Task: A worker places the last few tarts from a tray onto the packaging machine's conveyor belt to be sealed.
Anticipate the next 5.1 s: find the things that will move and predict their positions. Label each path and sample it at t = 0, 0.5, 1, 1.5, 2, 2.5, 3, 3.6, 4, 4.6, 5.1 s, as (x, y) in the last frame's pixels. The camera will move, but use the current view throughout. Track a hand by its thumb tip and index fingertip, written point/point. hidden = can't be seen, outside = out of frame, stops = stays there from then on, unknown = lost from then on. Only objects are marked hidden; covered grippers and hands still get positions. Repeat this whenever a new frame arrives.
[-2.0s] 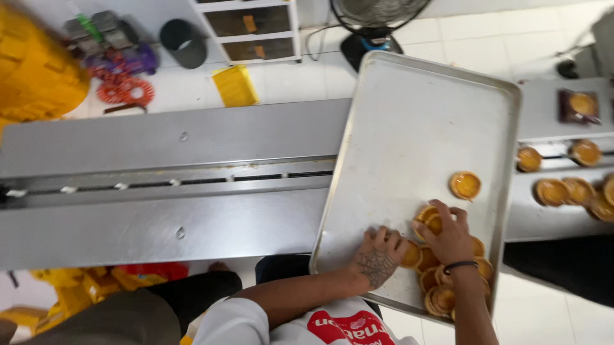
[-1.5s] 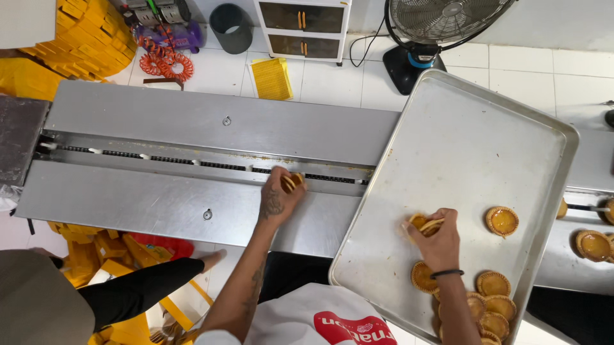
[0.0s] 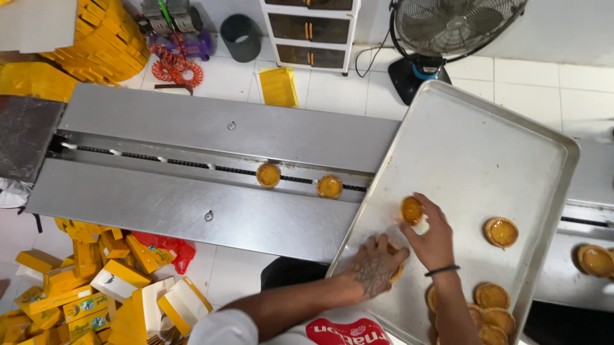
egg tart: (412, 209) (288, 184) (304, 181) (342, 184) hidden hidden hidden hidden hidden hidden hidden
egg tart: (395, 268) (265, 231) (271, 178) (294, 180) (294, 180) hidden hidden hidden hidden hidden hidden
egg tart: hidden (258, 238) (256, 174) (240, 177) (240, 177) (240, 177) (240, 177) hidden hidden hidden hidden
egg tart: hidden hidden hidden (196, 151) (318, 181) (318, 181) (318, 181) (318, 181) hidden hidden hidden
egg tart: hidden hidden hidden hidden (463, 265) (459, 253) (393, 247) (246, 172) (273, 179) (323, 185) (323, 185)
egg tart: hidden hidden hidden hidden (464, 329) outside (420, 210) (293, 183) (326, 188) (326, 188) hidden
egg tart: hidden hidden hidden hidden hidden hidden hidden (305, 175) (299, 227) (304, 216) (320, 176)
left hand: (402, 263)/(392, 249) (249, 223)/(251, 221) (260, 170)/(245, 165) (221, 151)/(189, 155) (402, 313)/(433, 276) (419, 258)/(457, 259) (397, 260)/(404, 244) (258, 182)/(242, 169) (272, 182)/(263, 181) (302, 226)/(299, 208) (389, 248)/(427, 239)
right hand: (401, 227)/(414, 199) (287, 203)/(283, 176) (303, 199)/(310, 178) (461, 274)/(489, 266) (432, 316)/(474, 296) outside/(473, 336) (417, 218)/(434, 201) (297, 193)/(296, 171) (318, 232)/(322, 206) (427, 317)/(467, 294) (432, 339)/(451, 311)

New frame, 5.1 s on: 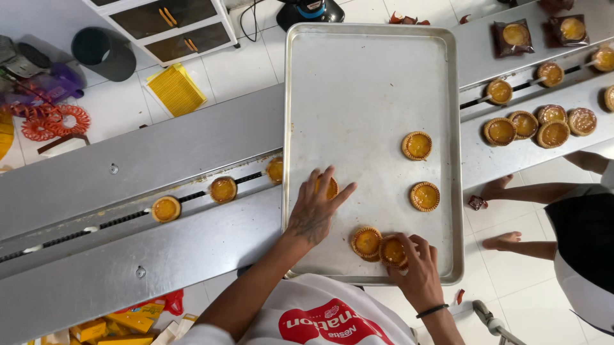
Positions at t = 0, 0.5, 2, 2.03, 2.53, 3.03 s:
egg tart: (416, 146) (416, 146) (416, 146) (416, 146) (424, 192) (335, 249)
egg tart: (424, 196) (418, 192) (416, 201) (413, 203) (409, 188) hidden
egg tart: (366, 241) (377, 250) (226, 186) (226, 186) (226, 186) hidden
egg tart: (393, 251) hidden (123, 242) stops
egg tart: hidden hidden (66, 229) (58, 232) (52, 258) (52, 258)
left hand: (322, 214)/(350, 191) (366, 272)/(380, 258) (88, 211)/(69, 228) (80, 213)/(57, 230) (336, 197)/(351, 172) (373, 270)/(378, 256)
right hand: (394, 271)/(400, 240) (397, 212)/(421, 186) (401, 222)/(409, 194) (405, 223)/(411, 197) (415, 207)/(429, 178) (420, 223)/(424, 207)

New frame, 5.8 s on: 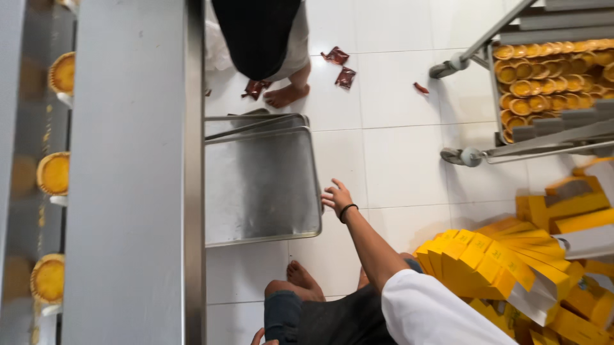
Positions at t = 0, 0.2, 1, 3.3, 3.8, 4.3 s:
metal baking tray full of tarts: (555, 91) (555, 91) (551, 61) outside outside (34, 219)
right hand: (326, 197)/(334, 186) (357, 207)/(354, 199) (552, 123)/(569, 118) (376, 131)/(324, 163) (86, 129)/(144, 164) (61, 80)/(94, 89)

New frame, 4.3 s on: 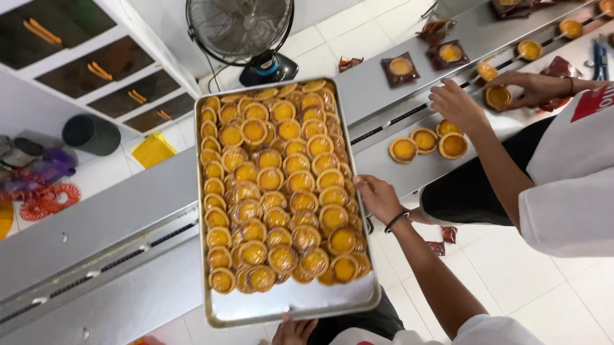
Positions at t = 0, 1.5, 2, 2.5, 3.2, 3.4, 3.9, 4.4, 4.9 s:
metal baking tray full of tarts: (283, 201) (292, 190) stops
egg tart: (222, 280) (222, 280) (195, 238) (24, 307) (24, 292) (24, 292) (24, 292) hidden hidden
egg tart: hidden hidden hidden (10, 317) outside stops
egg tart: hidden (282, 295) (273, 283) (234, 277) (138, 307) (141, 307) (136, 304) (149, 249) (157, 244)
egg tart: hidden hidden hidden hidden (124, 309) (152, 297) (198, 278) (185, 275) (198, 246)
left hand: (289, 320)/(300, 312) (257, 292)/(259, 264) (247, 253)/(245, 230) (114, 281)/(89, 277) (23, 312)/(5, 316) (146, 321)/(139, 278) (139, 321)/(128, 283) (110, 320)/(91, 299) (160, 311)/(164, 288)
right hand: (357, 183)/(358, 183) (277, 313)/(283, 287) (283, 307)/(271, 280) (235, 297)/(231, 262) (145, 334)/(156, 282) (166, 297)/(174, 272) (128, 336)/(125, 287) (159, 264)/(147, 240) (181, 300)/(181, 261)

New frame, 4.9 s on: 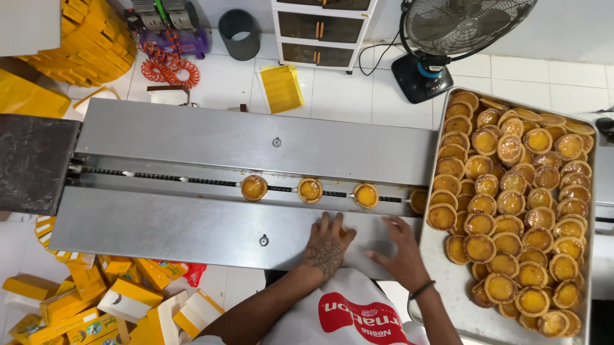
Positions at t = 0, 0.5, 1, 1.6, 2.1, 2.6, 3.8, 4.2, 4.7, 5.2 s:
egg tart: hidden (262, 190) (416, 207) (416, 207) (416, 207) (416, 207) hidden hidden hidden hidden
egg tart: hidden (239, 181) (357, 207) (357, 207) (357, 207) (357, 207) hidden hidden hidden hidden
egg tart: hidden hidden hidden hidden hidden (242, 186) (401, 203) hidden hidden hidden
egg tart: hidden hidden outside (571, 332) (507, 305) (502, 227) (502, 227) (502, 227) (502, 227) hidden
egg tart: hidden hidden hidden hidden hidden hidden (301, 188) (321, 197) (359, 199) (359, 199)
egg tart: hidden hidden hidden hidden hidden hidden (435, 278) (429, 273) (373, 237) (317, 201)
egg tart: hidden hidden hidden hidden hidden hidden hidden hidden (500, 244) (506, 292)
left hand: (341, 255)/(351, 237) (240, 185)/(219, 174) (338, 194)/(340, 183) (445, 277)/(451, 265) (304, 208)/(295, 193) (245, 188)/(220, 181) (319, 200)/(306, 183) (320, 209)/(318, 200) (429, 284)/(439, 278) (326, 214)/(319, 202)
right hand: (368, 259)/(382, 224) (456, 273)/(486, 254) (457, 305)/(486, 294) (479, 315)/(507, 315) (437, 305)/(462, 280) (391, 257)/(404, 235) (419, 292)/(444, 271) (407, 288)/(439, 264) (486, 262)/(514, 246) (483, 299)/(526, 291)

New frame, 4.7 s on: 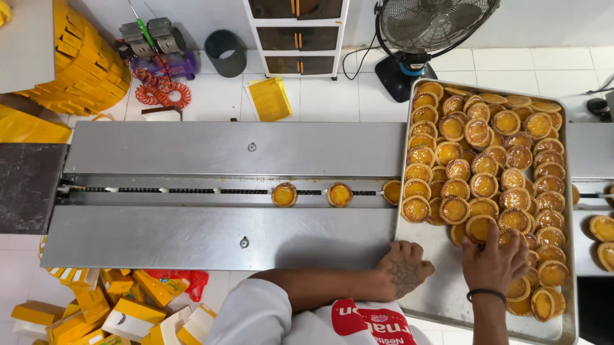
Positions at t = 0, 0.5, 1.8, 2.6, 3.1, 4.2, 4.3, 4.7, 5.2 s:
egg tart: (352, 229) (295, 198) hidden hidden hidden hidden hidden hidden hidden
egg tart: (481, 228) (490, 276) (433, 296) (435, 263) (343, 231) (305, 190) stops
egg tart: hidden hidden (408, 271) (357, 199) (372, 195) hidden hidden hidden hidden
egg tart: hidden hidden hidden hidden (326, 192) (356, 193) (356, 193) (356, 193) hidden
egg tart: hidden hidden hidden hidden hidden (293, 193) (287, 192) (283, 190) (326, 193)
left hand: (411, 272)/(421, 266) (305, 209)/(297, 199) (372, 198)/(369, 199) (361, 219)/(364, 192) (332, 202)/(327, 191) (300, 207)/(290, 188) (291, 209)/(286, 187) (281, 203)/(281, 182) (410, 227)/(426, 210)
right hand: (466, 247)/(493, 229) (466, 285)/(508, 273) (414, 303)/(440, 281) (421, 279)/(438, 261) (337, 260)/(350, 222) (393, 237)/(400, 223) (403, 243)/(410, 232) (487, 264)/(533, 264) (448, 299)/(488, 285)

